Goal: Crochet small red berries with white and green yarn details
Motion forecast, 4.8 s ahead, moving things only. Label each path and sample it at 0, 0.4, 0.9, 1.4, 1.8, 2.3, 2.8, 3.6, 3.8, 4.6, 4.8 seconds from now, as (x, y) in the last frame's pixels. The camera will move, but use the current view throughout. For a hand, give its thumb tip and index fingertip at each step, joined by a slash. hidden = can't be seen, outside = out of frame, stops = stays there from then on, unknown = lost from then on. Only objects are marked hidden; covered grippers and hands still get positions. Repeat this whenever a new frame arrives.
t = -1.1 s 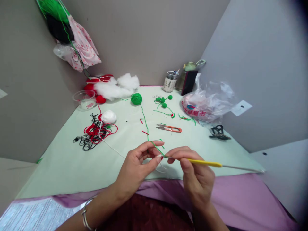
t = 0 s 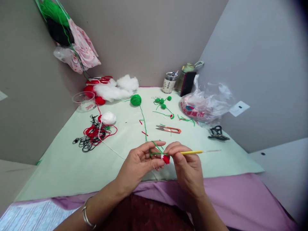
yellow-handled crochet hook: (191, 153) (183, 151) (182, 150) (188, 151) (191, 150) (186, 157) (189, 174) (189, 175) (196, 159) (185, 168) (187, 155)
small red, white and green crocheted berry: (166, 158) (163, 155) (165, 156) (167, 153) (171, 156) (161, 157) (163, 154) (160, 155) (157, 156) (161, 158) (161, 156)
left hand: (168, 161)/(166, 145) (164, 155)/(162, 139) (154, 145)/(160, 140) (161, 145)/(165, 138) (161, 141)/(165, 138) (154, 140)/(156, 138) (163, 152)/(161, 137) (162, 152)/(163, 141) (161, 152)/(161, 139) (165, 152)/(162, 137) (163, 151)/(162, 137)
right hand: (175, 152)/(168, 154) (168, 152)/(165, 152) (167, 154)/(170, 156) (171, 151)/(173, 152) (174, 153)/(177, 154) (164, 155)/(163, 158) (168, 157)/(164, 157) (168, 160)/(162, 155) (177, 154)/(170, 153) (165, 155)/(160, 150) (169, 151)/(164, 150)

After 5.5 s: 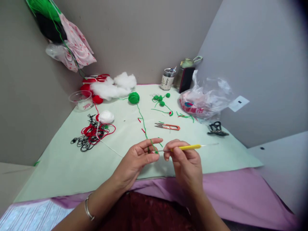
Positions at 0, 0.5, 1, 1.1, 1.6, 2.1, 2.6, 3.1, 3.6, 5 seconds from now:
yellow-handled crochet hook: (189, 148) (188, 148) (194, 154) (195, 167) (195, 161) (182, 165) (187, 148) (187, 142) (184, 150) (189, 179)
left hand: (162, 155)/(162, 140) (161, 155)/(161, 141) (160, 155)/(160, 141) (160, 154)/(158, 137) (158, 150)/(158, 138) (159, 150)/(160, 138) (161, 153)/(162, 140) (159, 155)/(162, 142) (163, 155)/(162, 141) (159, 150)/(160, 139)
right hand: (172, 147)/(166, 149) (172, 147)/(166, 147) (176, 153)/(168, 154) (174, 158)/(165, 158) (172, 153)/(164, 152) (166, 152)/(159, 148) (170, 147)/(164, 147) (178, 141)/(172, 146) (169, 148)/(161, 149) (169, 160)/(161, 156)

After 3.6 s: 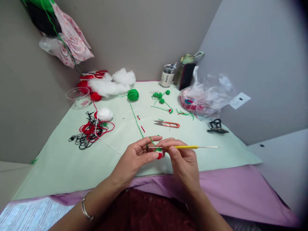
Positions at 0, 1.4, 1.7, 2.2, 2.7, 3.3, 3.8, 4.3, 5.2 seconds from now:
yellow-handled crochet hook: (185, 148) (190, 177) (189, 151) (198, 153) (189, 146) (188, 142) (196, 148) (193, 144) (181, 182)
small red, white and green crocheted berry: (160, 154) (156, 151) (159, 152) (154, 148) (155, 150) stops
left hand: (163, 152)/(162, 138) (159, 148)/(160, 136) (162, 150)/(162, 138) (159, 147)/(161, 136) (156, 140)/(160, 136) (160, 149)/(160, 139) (160, 151)/(160, 137) (155, 145)/(159, 140) (159, 146)/(159, 136)
right hand: (169, 145)/(161, 147) (169, 158)/(161, 153) (172, 146)/(164, 148) (174, 148)/(168, 146) (173, 143)/(166, 144) (176, 141)/(170, 144) (179, 146)/(170, 148) (180, 143)/(170, 145) (162, 157)/(155, 152)

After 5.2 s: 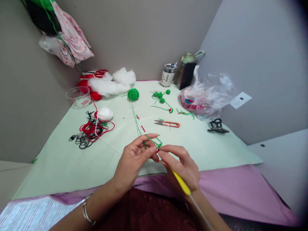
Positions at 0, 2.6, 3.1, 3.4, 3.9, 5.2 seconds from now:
yellow-handled crochet hook: (181, 182) (168, 144) (178, 150) (179, 150) (182, 150) (172, 188)
small red, white and green crocheted berry: (158, 150) (142, 146) (154, 149) (153, 148) (154, 148) (151, 151)
left hand: (159, 145)/(159, 136) (144, 137)/(142, 140) (156, 147)/(155, 135) (152, 141)/(154, 134) (154, 145)/(155, 135) (152, 144)/(153, 133)
right hand: (162, 157)/(155, 152) (167, 163)/(164, 155) (157, 146)/(154, 146) (156, 145)/(157, 146) (163, 145)/(158, 144) (159, 161)/(147, 155)

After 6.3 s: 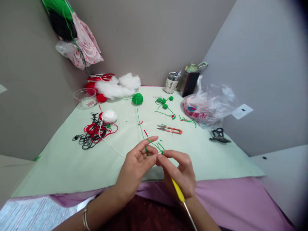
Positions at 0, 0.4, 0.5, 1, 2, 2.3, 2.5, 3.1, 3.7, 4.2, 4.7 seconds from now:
yellow-handled crochet hook: (178, 189) (201, 161) (192, 158) (201, 156) (201, 169) (193, 163) (182, 177) (194, 149) (184, 190) (184, 189) (183, 187)
left hand: (161, 154)/(159, 140) (160, 153)/(161, 140) (163, 155)/(163, 140) (162, 150)/(163, 141) (163, 151)/(164, 140) (166, 153)/(164, 140) (164, 151)/(164, 141) (164, 154)/(164, 144) (164, 155)/(162, 142) (161, 157)/(170, 139) (160, 157)/(165, 146)
right hand: (163, 163)/(158, 156) (178, 155)/(171, 156) (175, 153)/(168, 156) (177, 150)/(170, 150) (176, 158)/(168, 155) (169, 155)/(163, 153) (168, 157)/(161, 153) (180, 148)/(171, 151) (165, 165)/(159, 159) (166, 166)/(158, 162) (166, 166)/(159, 158)

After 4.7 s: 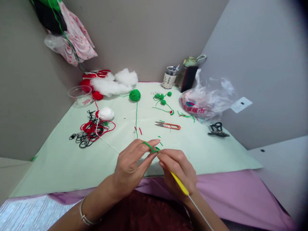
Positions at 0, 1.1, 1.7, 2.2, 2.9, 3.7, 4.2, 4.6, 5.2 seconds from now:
yellow-handled crochet hook: (179, 183) (199, 156) (190, 155) (193, 152) (191, 154) (187, 159) (179, 177) (191, 150) (192, 146)
small red, white and green crocheted berry: (157, 152) (157, 156) (158, 159) (160, 158) (163, 157) (162, 157) (158, 157) (159, 155) (160, 154)
left hand: (157, 153)/(161, 142) (160, 153)/(160, 137) (157, 146)/(161, 137) (158, 149)/(162, 140) (163, 152)/(157, 134) (163, 153)/(158, 133) (163, 151)/(161, 136) (164, 156)/(163, 138) (162, 151)/(161, 138)
right hand: (162, 162)/(155, 155) (180, 151)/(172, 153) (172, 153)/(164, 156) (176, 150)/(169, 152) (173, 150)/(165, 152) (166, 151)/(161, 151) (162, 157)/(158, 152) (175, 148)/(169, 150) (180, 146)/(171, 147)

